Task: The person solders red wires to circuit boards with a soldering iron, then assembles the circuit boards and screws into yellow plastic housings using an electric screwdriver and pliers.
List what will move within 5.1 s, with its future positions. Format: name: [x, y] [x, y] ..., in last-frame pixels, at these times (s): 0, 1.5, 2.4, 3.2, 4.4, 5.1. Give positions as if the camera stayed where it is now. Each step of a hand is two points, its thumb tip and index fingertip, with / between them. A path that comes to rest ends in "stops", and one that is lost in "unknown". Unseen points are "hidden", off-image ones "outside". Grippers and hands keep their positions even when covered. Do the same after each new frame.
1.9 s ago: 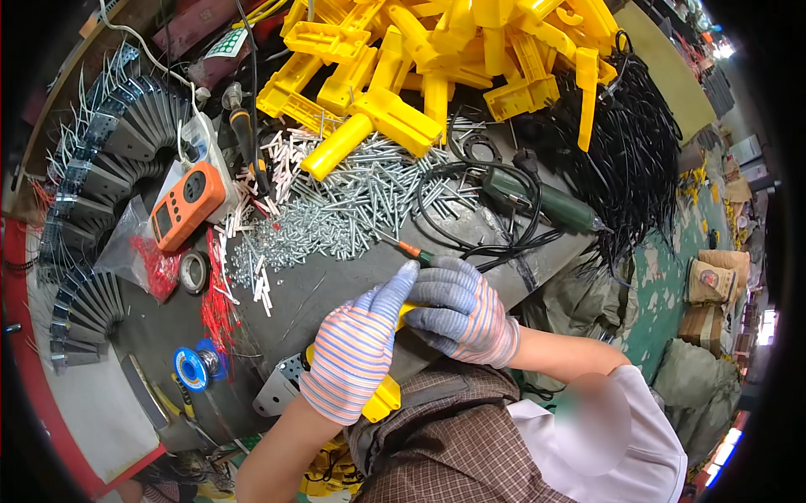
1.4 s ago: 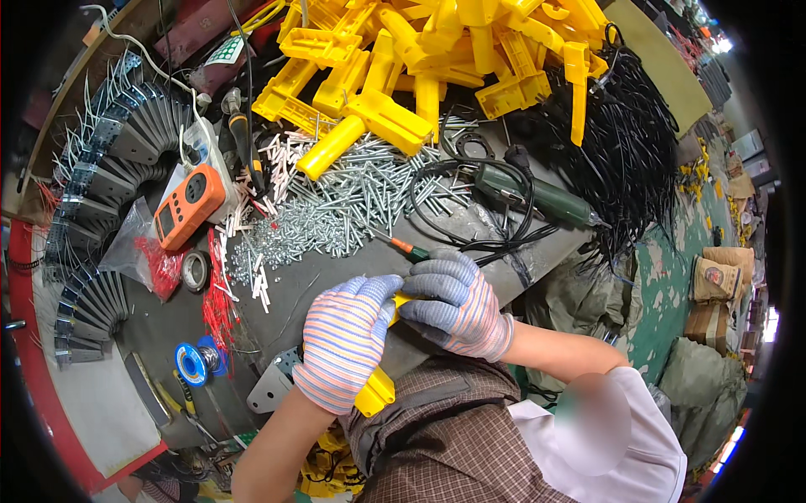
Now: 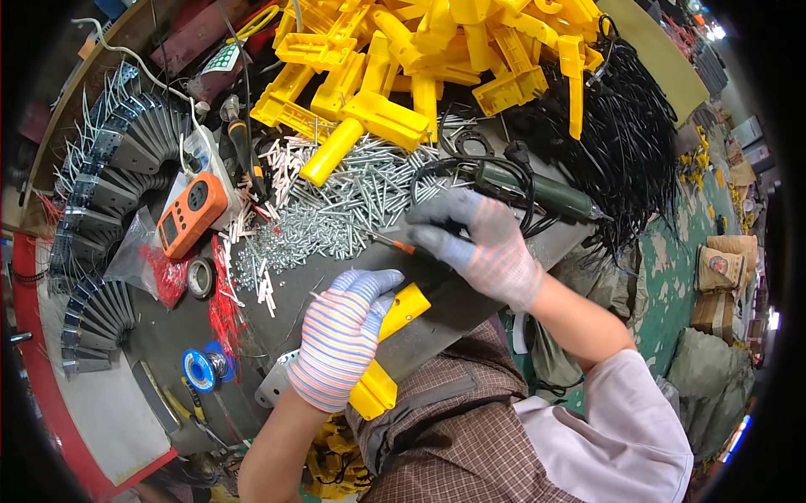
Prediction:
left hand: [387, 299]/[394, 280] [402, 325]/[414, 283] [376, 303]/[383, 293] [374, 310]/[380, 280] [359, 327]/[369, 302] [375, 326]/[354, 326]
right hand: [420, 238]/[413, 221] [426, 313]/[422, 308] [425, 310]/[420, 300] [423, 314]/[419, 300] [391, 339]/[382, 330] [442, 343]/[432, 320]

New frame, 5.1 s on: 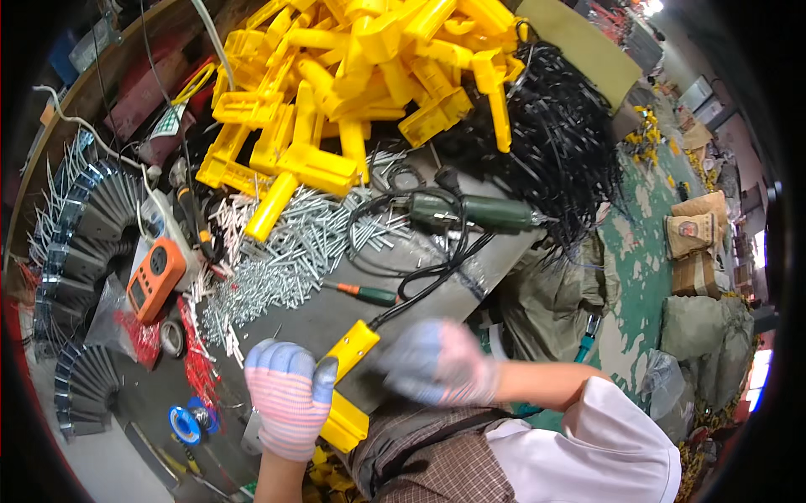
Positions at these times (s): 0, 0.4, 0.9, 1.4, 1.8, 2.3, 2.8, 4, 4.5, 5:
yellow-handled tool with metal plate and black cord: [327, 397] [330, 391] [330, 390] [331, 393] [330, 394] [332, 391] [333, 389] [319, 390] [339, 380] [303, 353]
dark green electric screwdriver: [475, 211] [474, 206] [478, 202] [493, 193] [566, 176] [460, 271] [413, 282] [224, 378] [182, 442] [216, 490]
left hand: [335, 365]/[316, 368] [358, 366]/[337, 333] [358, 366]/[338, 333] [358, 366]/[339, 332] [360, 363]/[337, 333] [370, 368]/[345, 337] [371, 362]/[346, 335] [373, 436]/[343, 425] [375, 427]/[355, 414] [368, 397]/[326, 376]
right hand: [401, 371]/[387, 352] [502, 232]/[481, 188] [499, 230]/[496, 186] [514, 203]/[487, 190] [544, 196]/[510, 136] [372, 356]/[361, 322] [330, 355]/[340, 325] [253, 450]/[274, 395] [213, 463]/[199, 399] outside/[177, 418]

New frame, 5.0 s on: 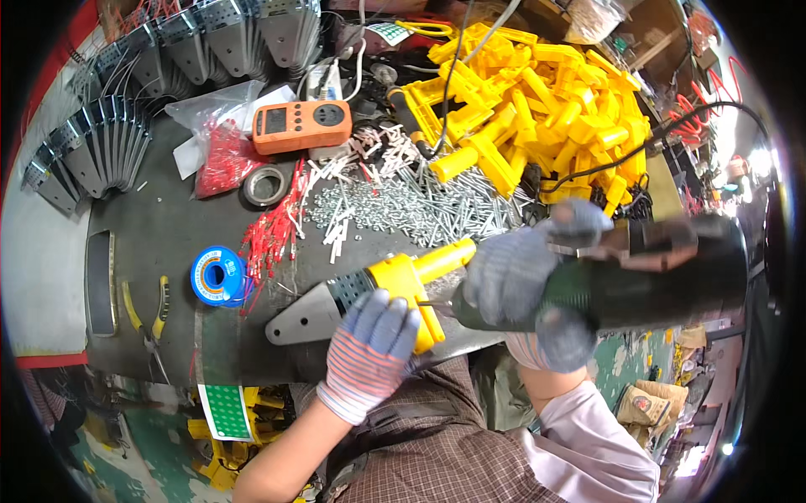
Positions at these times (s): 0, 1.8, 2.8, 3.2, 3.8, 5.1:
yellow-handled tool with metal plate and black cord: [401, 285] [407, 290] [387, 334] [398, 341] [400, 351] [405, 350]
dark green electric screwdriver: [611, 283] [534, 339] [532, 275] [535, 288] [546, 284] [538, 284]
left hand: [426, 355]/[415, 315] [389, 322]/[377, 270] [392, 356]/[353, 305] [396, 364]/[371, 309] [401, 372]/[376, 318] [344, 250]/[343, 237]
right hand: [565, 359]/[545, 229] [456, 340]/[439, 337] [571, 248]/[544, 229] [572, 264]/[546, 244] [582, 261]/[565, 250] [568, 259]/[546, 244]

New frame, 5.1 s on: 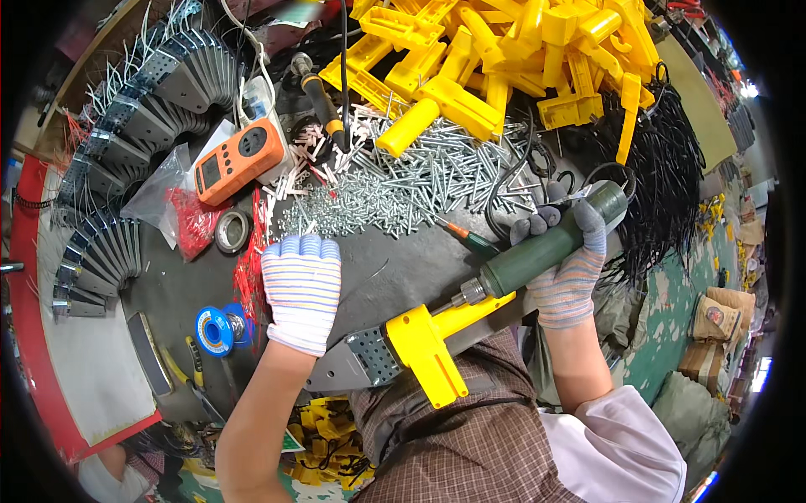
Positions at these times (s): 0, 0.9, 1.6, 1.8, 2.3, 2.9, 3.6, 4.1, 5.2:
yellow-handled tool with metal plate and black cord: [418, 343] [418, 341] [417, 342] [417, 340] [410, 336] [403, 335] [404, 336] [406, 336] [413, 337]
dark green electric screwdriver: [552, 241] [551, 249] [546, 248] [546, 247] [550, 245] [563, 277] [559, 275] [558, 270] [560, 278]
left hand: [328, 260]/[322, 248] [379, 350]/[369, 352] [377, 346]/[368, 342] [378, 345]/[371, 339] [369, 338]/[363, 328] [388, 364]/[375, 354] [325, 246]/[315, 235] [366, 362]/[354, 360] [388, 366]/[379, 359]
right hand: [583, 203]/[553, 186] [588, 207]/[560, 190] [582, 212]/[566, 199] [581, 211]/[565, 198] [585, 211]/[563, 192] [596, 245]/[573, 222] [596, 241]/[565, 217] [595, 235]/[564, 212] [599, 247]/[579, 228]

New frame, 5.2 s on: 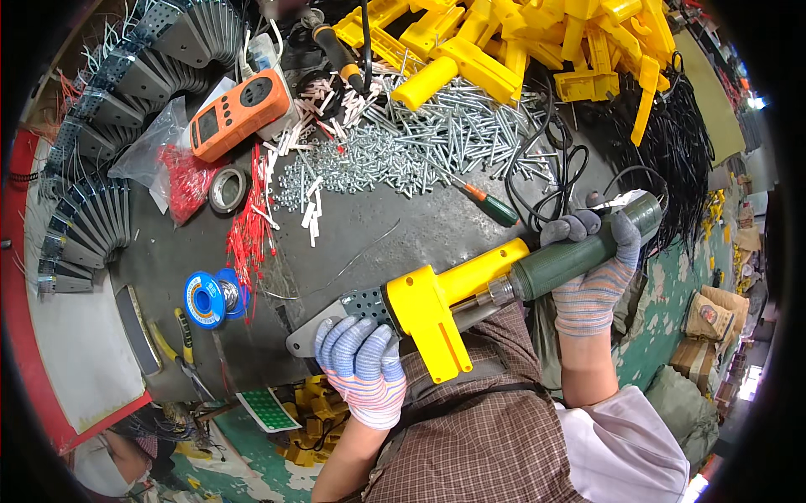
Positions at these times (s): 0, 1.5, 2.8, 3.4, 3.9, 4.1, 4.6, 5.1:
yellow-handled tool with metal plate and black cord: [419, 309] [344, 352] [330, 319] [320, 328] stops
dark green electric screwdriver: [582, 249] [592, 158] stops
sheet of green stickers: [268, 410] [268, 410] [268, 410] [268, 410] [268, 410] [269, 409] [258, 429] [258, 416]
left hand: [396, 339]/[387, 332] [302, 347]/[290, 303] [345, 362]/[329, 349] [254, 424]/[245, 422] [263, 435]/[281, 408] [274, 442]/[282, 416] [293, 444]/[292, 434] [293, 438]/[283, 436]
right hand: [622, 218]/[602, 198] [481, 165]/[479, 139] [246, 61]/[270, 45] [244, 70]/[258, 54] [256, 86]/[269, 65] [266, 55]/[262, 30] [289, 441]/[271, 431] [292, 440]/[274, 432]

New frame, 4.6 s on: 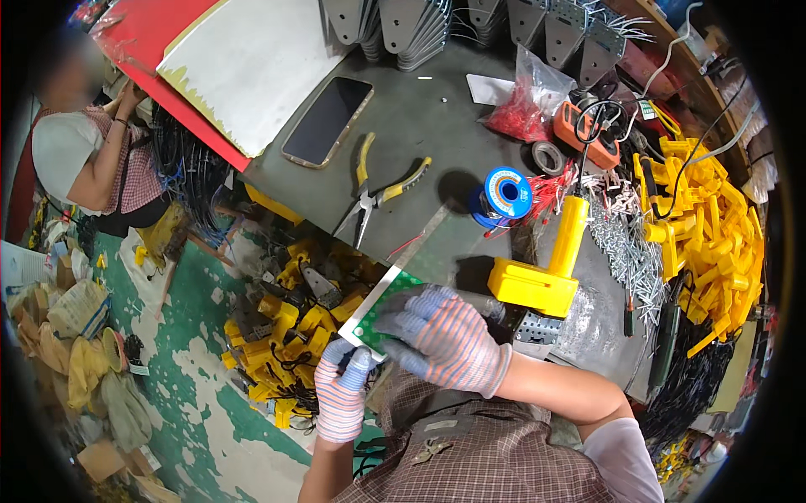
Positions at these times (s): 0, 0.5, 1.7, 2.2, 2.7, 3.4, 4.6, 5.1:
yellow-handled tool with metal plate and black cord: [545, 289] [545, 289] [555, 273] [568, 292] [340, 323] hidden hidden hidden
sheet of green stickers: [383, 313] [388, 301] [390, 294] stops
black-handled scissors: hidden hidden hidden hidden hidden hidden [598, 363] [619, 318]
metal heating plate with white wires: hidden hidden hidden hidden hidden hidden [346, 8] [573, 329]
left hand: [363, 354]/[364, 344] [380, 349]/[368, 339] [540, 267]/[530, 194] [605, 69]/[597, 73] [65, 350]/[75, 274] [276, 421]/[279, 421] [397, 25]/[359, 18] [557, 373]/[576, 335]
right hand: [394, 349]/[388, 326] [391, 350]/[387, 329] [593, 307]/[578, 286] [649, 303]/[647, 289] [608, 189]/[607, 187] [647, 219]/[650, 206] [600, 377]/[602, 374] [619, 337]/[622, 329]

